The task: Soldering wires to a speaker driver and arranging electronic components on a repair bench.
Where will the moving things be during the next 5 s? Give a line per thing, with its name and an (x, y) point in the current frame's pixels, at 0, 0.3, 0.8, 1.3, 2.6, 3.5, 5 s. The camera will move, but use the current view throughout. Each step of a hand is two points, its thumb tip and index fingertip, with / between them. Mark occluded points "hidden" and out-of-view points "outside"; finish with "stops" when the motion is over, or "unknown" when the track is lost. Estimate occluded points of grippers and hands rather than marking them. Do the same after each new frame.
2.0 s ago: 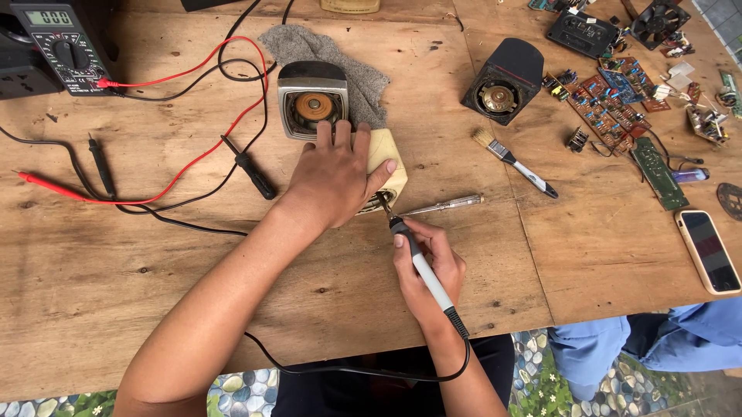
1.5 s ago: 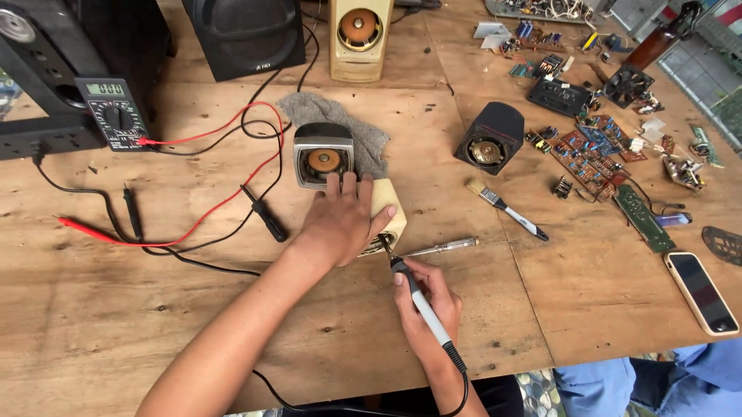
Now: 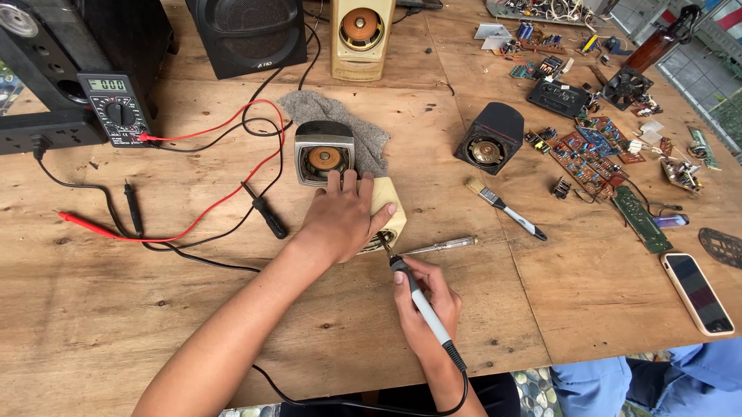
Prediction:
left hand: (395, 205)/(369, 175) (396, 205)/(369, 175) (395, 205)/(369, 175) (395, 205)/(369, 175) (376, 220)/(375, 168) (369, 238)/(366, 190) (368, 239)/(359, 191)

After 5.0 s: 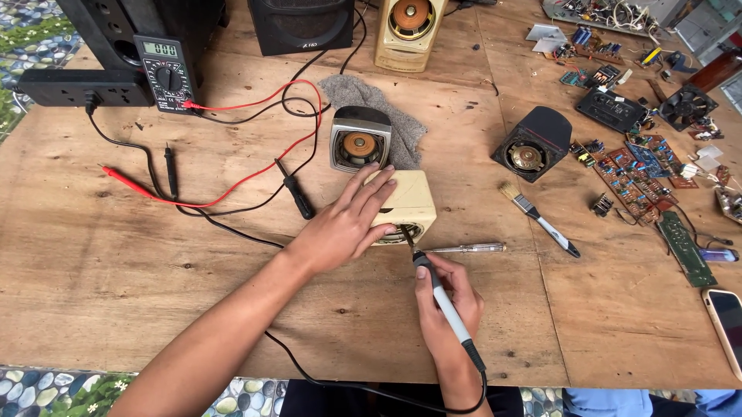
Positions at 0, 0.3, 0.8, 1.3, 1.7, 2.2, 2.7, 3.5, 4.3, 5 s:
grey and white soldering iron: (442, 298) (446, 300) (443, 303) (457, 319) (465, 326) (470, 325) (469, 327) (472, 329) (474, 317) (452, 297)
right hand: (421, 271)/(427, 258) (425, 273)/(435, 259) (424, 276)/(427, 268) (442, 283)/(438, 279) (459, 324)/(439, 300) (463, 340)/(441, 304) (465, 342)/(440, 305) (474, 338)/(443, 303) (468, 315)/(441, 286) (433, 275)/(431, 255)

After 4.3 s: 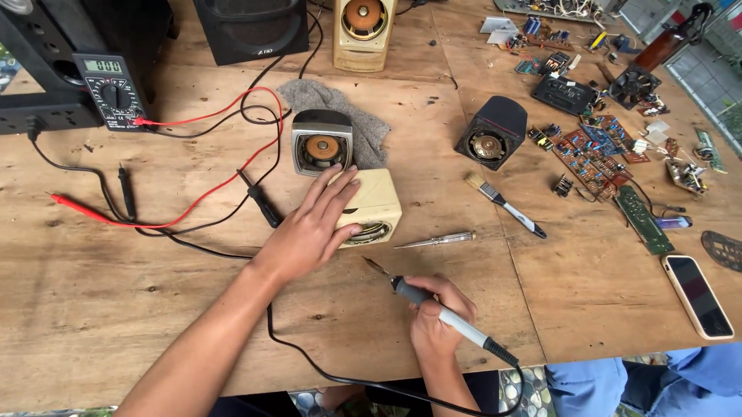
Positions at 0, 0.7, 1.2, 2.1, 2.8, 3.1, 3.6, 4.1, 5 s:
grey and white soldering iron: (441, 310) (418, 293) (416, 292) (418, 294) (415, 293) (409, 297) (420, 302) stops
right hand: (432, 309)/(409, 283) (398, 273)/(396, 253) (394, 271)/(393, 251) (396, 269)/(392, 251) (389, 272)/(390, 251) (373, 280)/(380, 259) (387, 287)/(388, 270) (386, 281)/(389, 266) (385, 287)/(385, 269)

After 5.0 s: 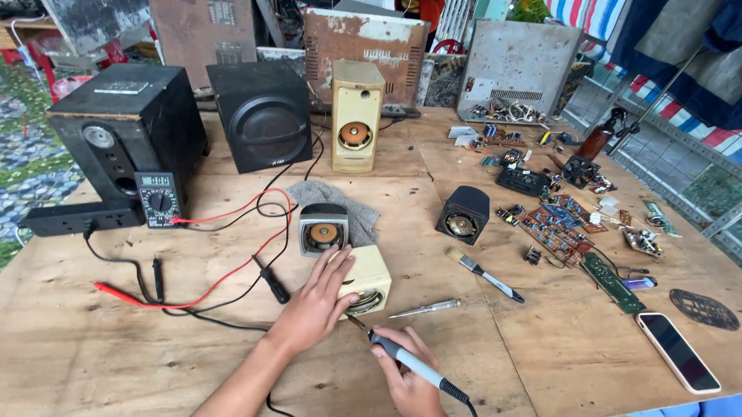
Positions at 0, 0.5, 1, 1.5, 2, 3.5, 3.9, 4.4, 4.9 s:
grey and white soldering iron: (405, 357) (405, 357) (412, 359) (410, 376) (439, 355) (398, 355) stops
right hand: (376, 347)/(376, 330) (375, 349)/(375, 333) (383, 347)/(384, 333) (390, 369)/(387, 350) (419, 340)/(426, 317) (392, 329)/(393, 309) (396, 329)/(394, 319) (391, 342)/(388, 317) (388, 340)/(385, 319)

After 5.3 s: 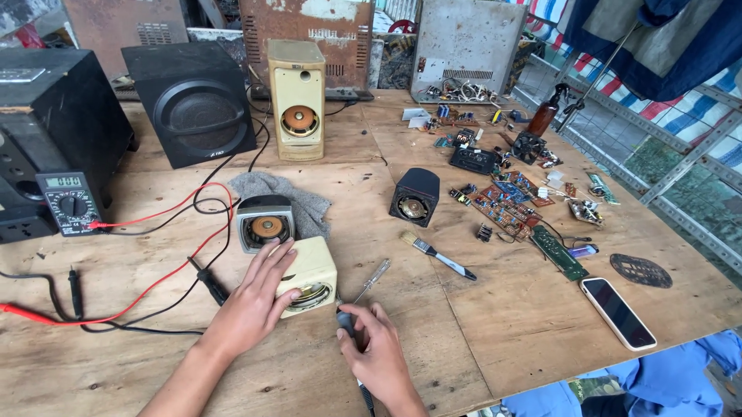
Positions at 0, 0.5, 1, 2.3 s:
grey and white soldering iron: (351, 345) (348, 347) (370, 342) (341, 348)
right hand: (341, 330)/(339, 310) (329, 341)/(341, 299) (379, 335)/(367, 310) (323, 339)/(319, 314)

